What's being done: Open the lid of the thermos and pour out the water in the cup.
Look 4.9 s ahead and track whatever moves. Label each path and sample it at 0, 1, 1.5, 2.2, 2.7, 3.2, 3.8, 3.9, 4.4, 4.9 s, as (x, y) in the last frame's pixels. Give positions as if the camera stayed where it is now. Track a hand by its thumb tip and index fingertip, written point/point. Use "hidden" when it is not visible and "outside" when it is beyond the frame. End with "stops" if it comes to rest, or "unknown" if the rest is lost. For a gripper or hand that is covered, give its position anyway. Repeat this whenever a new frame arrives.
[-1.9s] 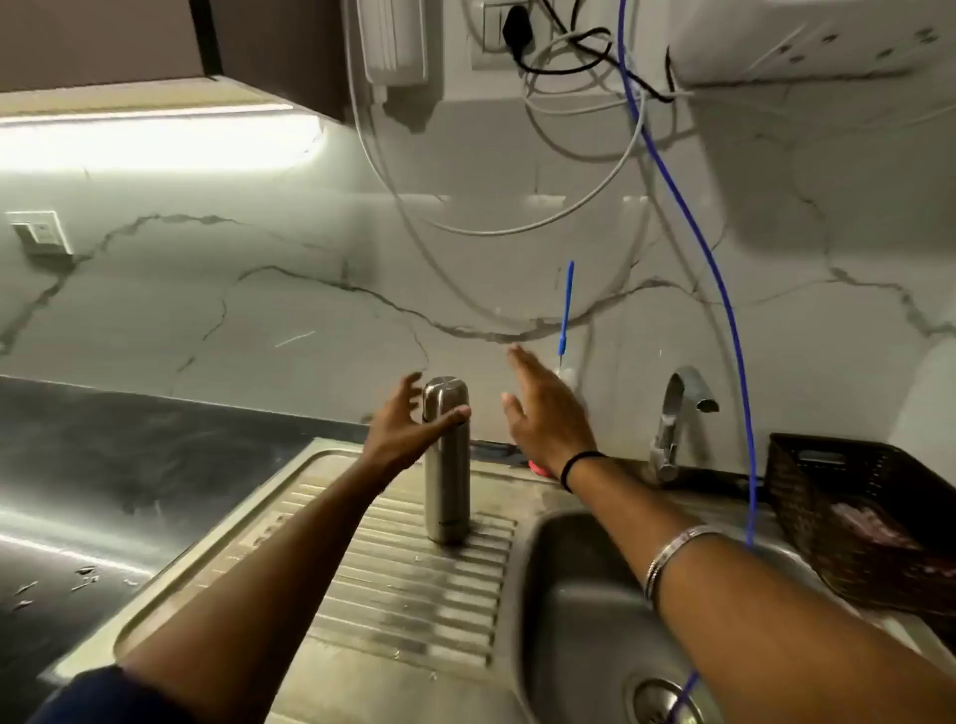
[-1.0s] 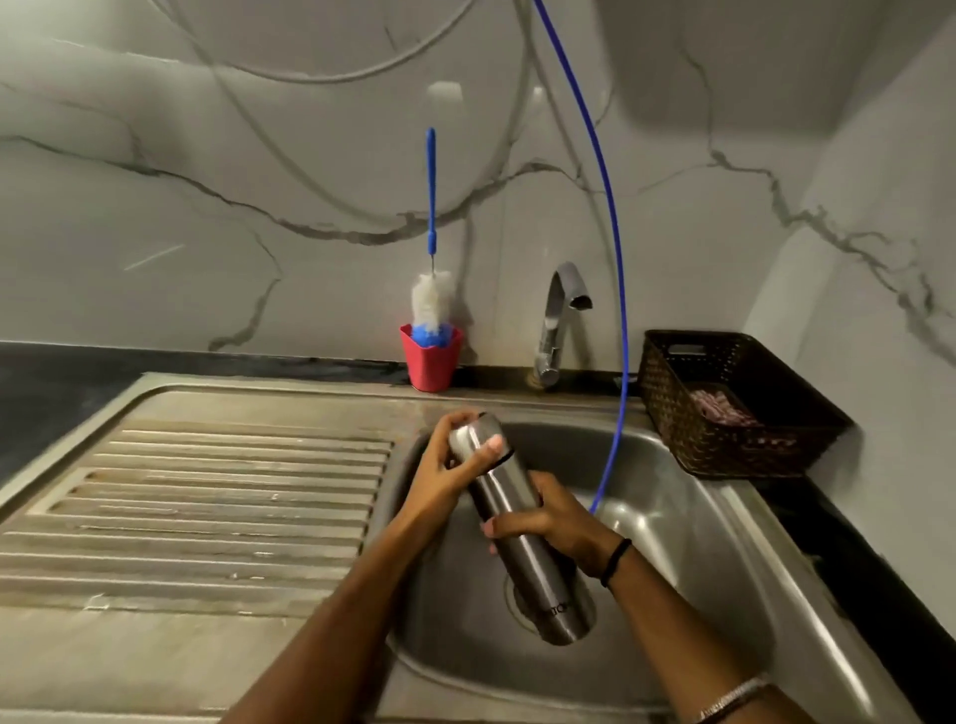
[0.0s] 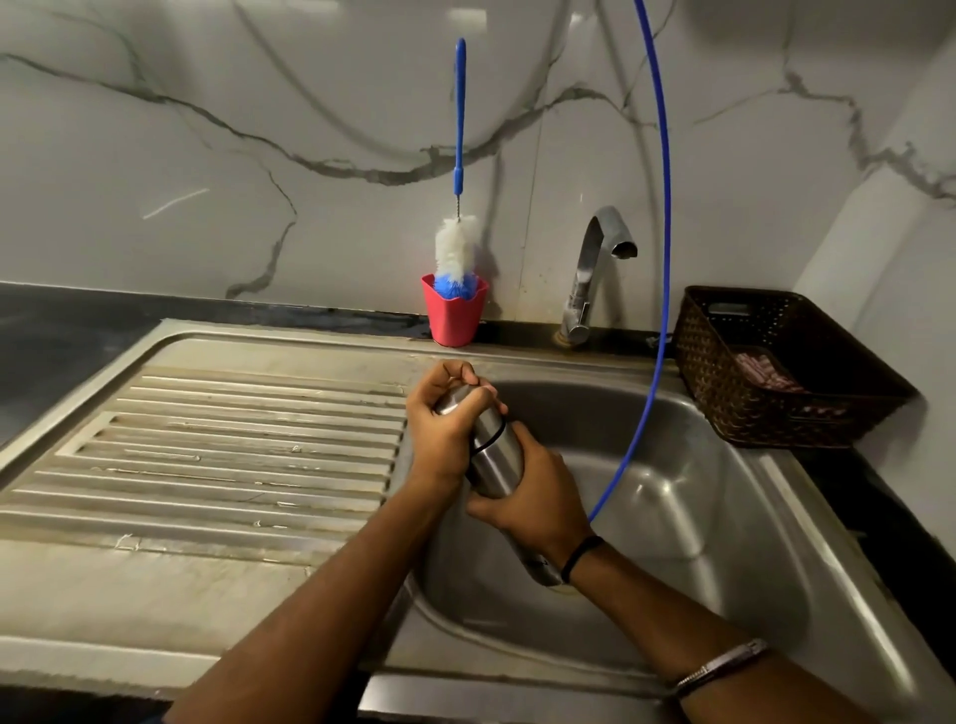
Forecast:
stainless steel thermos body: (515, 500) (509, 530) (543, 488) (537, 500) (532, 501) (522, 504) (527, 513) (531, 507) (548, 527) (538, 513)
steel thermos cup lid: (472, 413) (474, 412) (520, 385) (499, 402) (491, 401) (422, 398) (316, 512) (315, 523) stops
black thermos stopper: hidden hidden hidden hidden hidden (473, 417) (476, 425) (485, 418) (526, 400) (507, 404)
left hand: (490, 387)/(476, 384) (510, 412)/(481, 365) (491, 393)/(451, 356) (504, 417)/(479, 383) (495, 425)/(480, 374) (459, 402)/(421, 367) (370, 551)/(345, 477) (385, 511)/(354, 444) (563, 421)/(561, 379) (540, 411)/(543, 405)
right hand: (460, 494)/(486, 431) (457, 500)/(474, 451) (495, 458)/(531, 417) (485, 478)/(510, 434) (475, 479)/(502, 429) (467, 495)/(492, 438) (471, 510)/(493, 457) (476, 502)/(499, 449) (519, 507)/(506, 478) (498, 493)/(504, 460)

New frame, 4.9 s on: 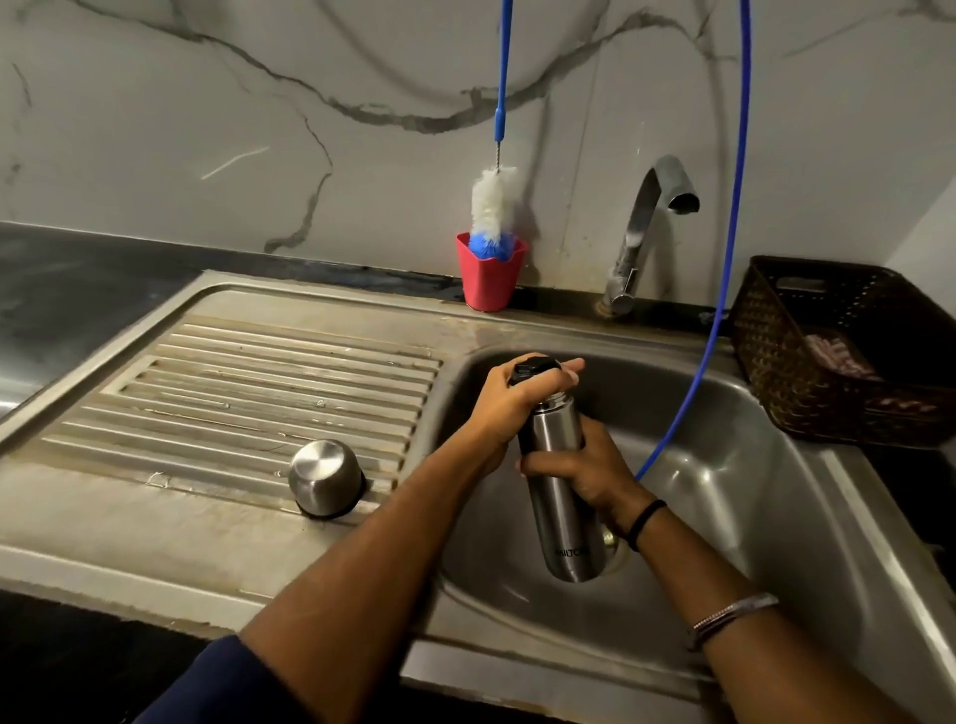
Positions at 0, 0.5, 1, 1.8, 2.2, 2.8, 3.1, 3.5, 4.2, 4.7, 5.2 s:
stainless steel thermos body: (562, 490) (567, 478) (582, 476) (592, 473) (595, 476) (597, 480) (589, 478) stops
black thermos stopper: (536, 373) (533, 369) (563, 359) (550, 376) (555, 373) (558, 376) (542, 384) (535, 397) (546, 381) (454, 362) (365, 408)
left hand: (572, 383)/(575, 376) (575, 365)/(566, 359) (567, 367)/(559, 323) (564, 375)/(552, 344) (565, 383)/(548, 343) (557, 392)/(549, 341) (568, 378)/(536, 346) (566, 360)/(534, 347) (549, 399)/(550, 345) (477, 383)/(465, 346) (383, 428)/(378, 377)
right hand: (520, 466)/(530, 431) (516, 455)/(536, 404) (534, 443)/(556, 400) (541, 459)/(564, 408) (545, 463)/(561, 413) (547, 463)/(565, 415) (540, 470)/(559, 416) (537, 475)/(556, 414) (540, 469)/(562, 418) (534, 473)/(563, 408) (533, 471)/(557, 418)

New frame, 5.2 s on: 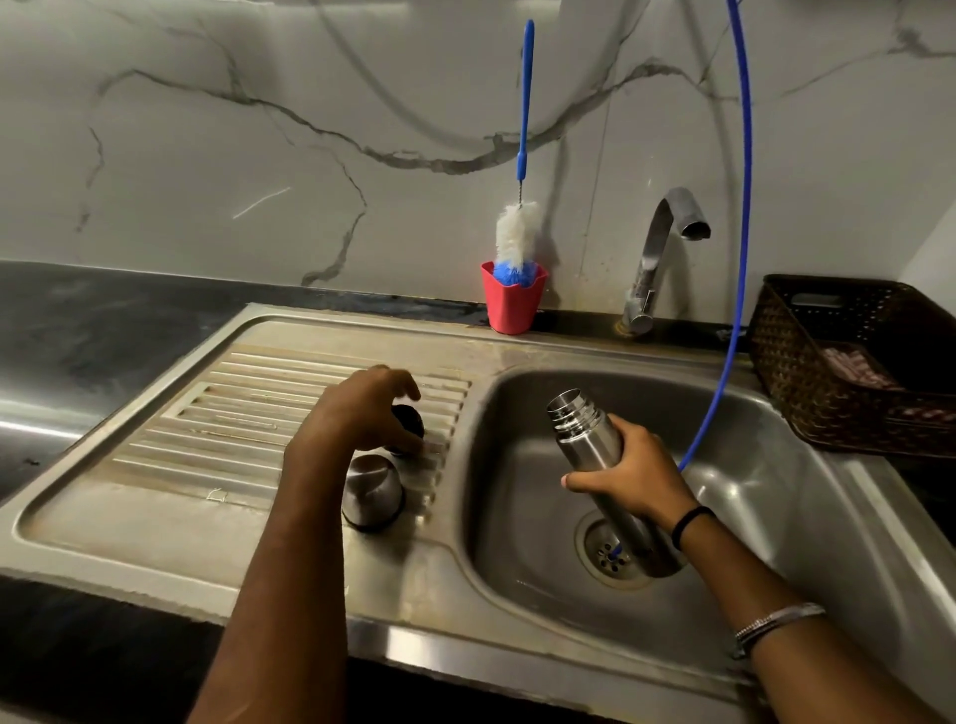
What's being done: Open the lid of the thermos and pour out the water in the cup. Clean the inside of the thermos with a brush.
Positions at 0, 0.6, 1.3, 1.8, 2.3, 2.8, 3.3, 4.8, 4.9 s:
stainless steel thermos body: (615, 485) (640, 508) (636, 520) (644, 516) (659, 510) (656, 507) (647, 484) (592, 440) (593, 438)
left hand: (420, 445)/(413, 397) (510, 465)/(516, 414) (506, 463)/(505, 398) (511, 464)/(504, 399) (514, 466)/(506, 401) (521, 469)/(511, 411) (519, 467)/(508, 408) (572, 398)/(591, 386) (562, 395)/(582, 379)
right hand: (563, 484)/(583, 433) (594, 515)/(610, 465) (593, 534)/(614, 484) (583, 536)/(617, 441) (593, 537)/(614, 479) (590, 540)/(607, 484) (586, 519)/(598, 452) (567, 412)/(592, 385) (579, 402)/(595, 383)

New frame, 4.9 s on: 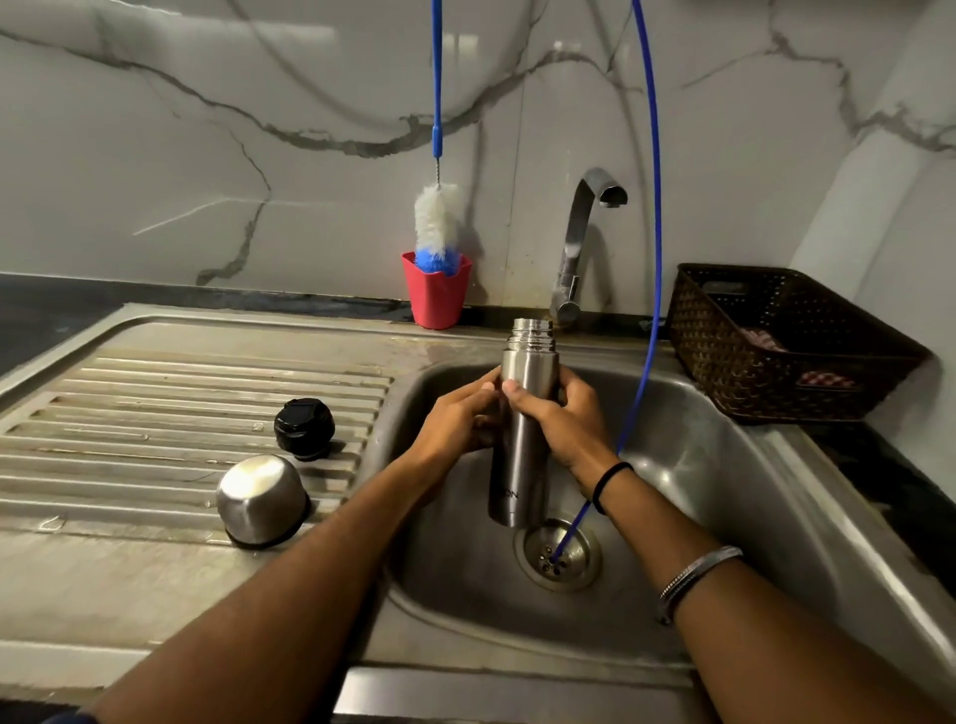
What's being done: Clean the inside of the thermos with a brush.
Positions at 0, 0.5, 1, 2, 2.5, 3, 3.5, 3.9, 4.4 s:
stainless steel thermos body: (524, 424) (464, 406) (461, 389) (460, 409) (458, 417) (458, 418) (467, 422) stops
blue and white bottle brush: (438, 160) (438, 160) (437, 150) (444, 152) (438, 146) (441, 149) (463, 67) (498, 81) (537, 133)
left hand: (490, 380)/(511, 363) (503, 402)/(460, 366) (500, 388)/(446, 343) (499, 408)/(455, 365) (500, 416)/(456, 367) (498, 419)/(455, 368) (503, 435)/(469, 377) (504, 449)/(475, 379) (499, 444)/(470, 384)
right hand: (508, 384)/(524, 366) (509, 280)/(507, 316) (426, 133)/(445, 120) (447, 141)/(440, 133) (434, 137)/(440, 130) (442, 139)/(437, 133) (483, 39)/(465, 32) (520, 37)/(498, 32) (552, 84)/(534, 86)

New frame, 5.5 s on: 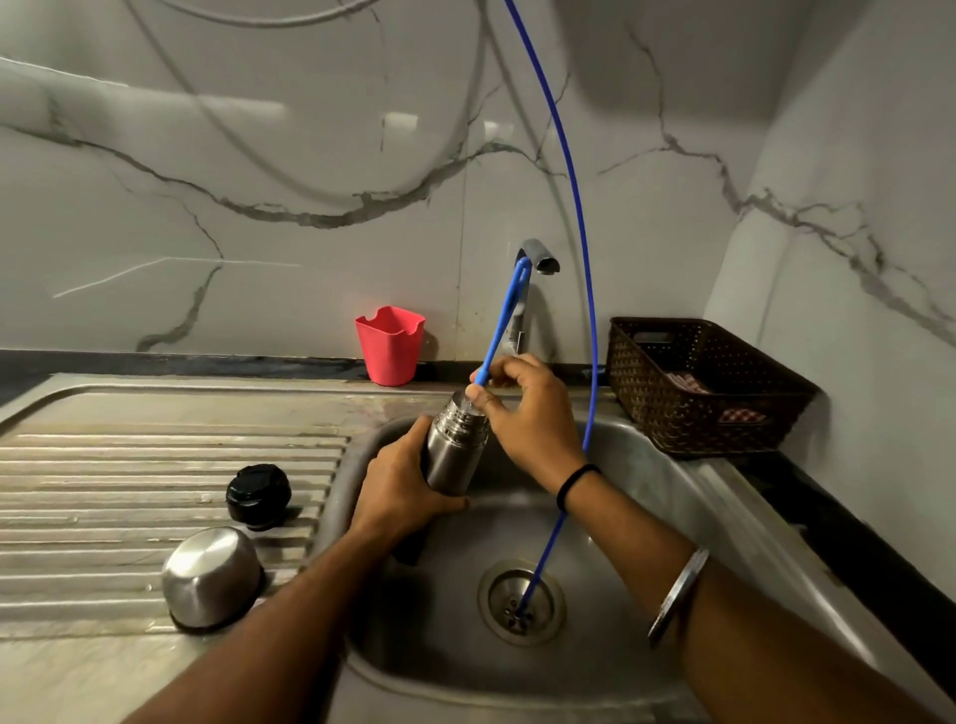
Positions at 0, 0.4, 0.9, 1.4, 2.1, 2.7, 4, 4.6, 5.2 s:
stainless steel thermos body: (442, 473) (448, 503) (461, 500) (483, 521) (475, 523) (470, 521) (461, 522) stops
blue and white bottle brush: (480, 385) (495, 423) (538, 477) (553, 538) (534, 525) (517, 530) (507, 537) (510, 541) (505, 532)
left hand: (472, 507)/(448, 431) (474, 541)/(459, 465) (481, 546)/(486, 466) (490, 578)/(520, 503) (485, 569)/(505, 512) (471, 563)/(497, 508) (466, 571)/(492, 512) (459, 575)/(485, 501) (461, 572)/(486, 503)
right hand: (465, 388)/(471, 375) (547, 373)/(520, 366) (578, 460)/(576, 472) (592, 546)/(593, 553) (585, 501)/(608, 517) (561, 532)/(572, 550) (527, 528)/(524, 566) (554, 518)/(555, 550) (547, 496)/(549, 541)

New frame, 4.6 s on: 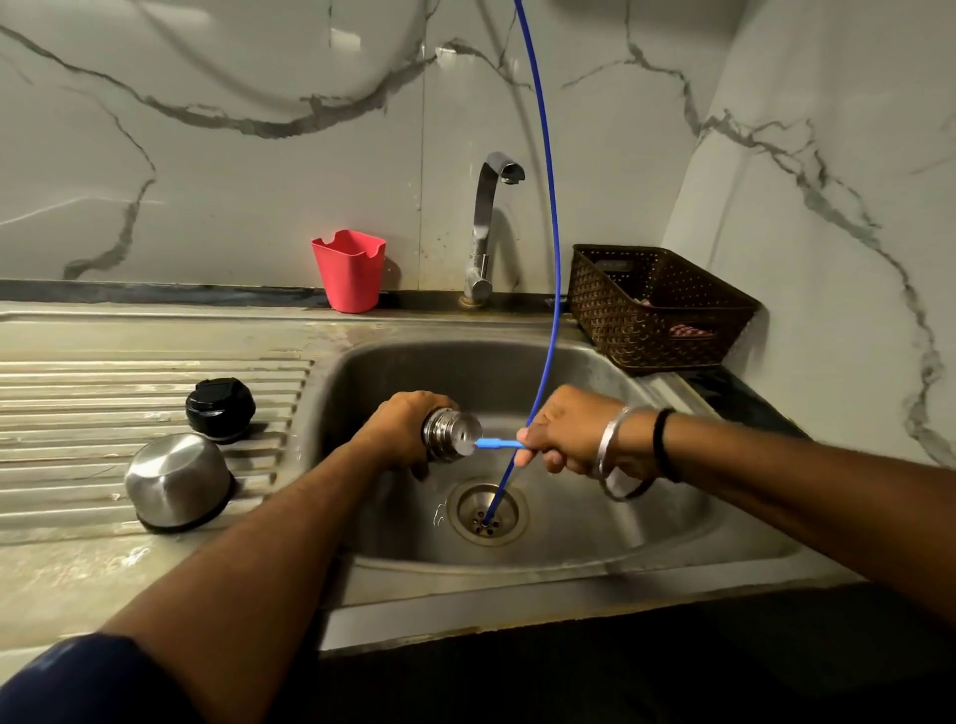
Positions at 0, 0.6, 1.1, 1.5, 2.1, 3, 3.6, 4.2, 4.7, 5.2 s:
stainless steel thermos body: (430, 433) (429, 434) (430, 435) (444, 445) (439, 439) (433, 439) (409, 431) (395, 427) (391, 429) (384, 425)
blue and white bottle brush: (478, 443) (473, 433) (476, 444) (522, 461) (492, 438) (494, 460) (513, 443) (522, 449) (529, 466) (542, 448)
left hand: (429, 483)/(453, 417) (431, 480)/(454, 419) (429, 483)/(454, 420) (443, 481)/(473, 437) (439, 475)/(463, 432) (485, 481)/(488, 460) (479, 467)/(478, 436) (477, 465)/(471, 441) (482, 466)/(469, 437) (465, 465)/(466, 430)
right hand: (520, 419)/(521, 449) (512, 399)/(514, 439) (503, 434)/(515, 465) (554, 451)/(572, 464) (543, 455)/(569, 468) (521, 462)/(517, 494) (585, 445)/(606, 459) (595, 501)/(605, 495) (567, 465)/(583, 465) (604, 460)/(623, 472)

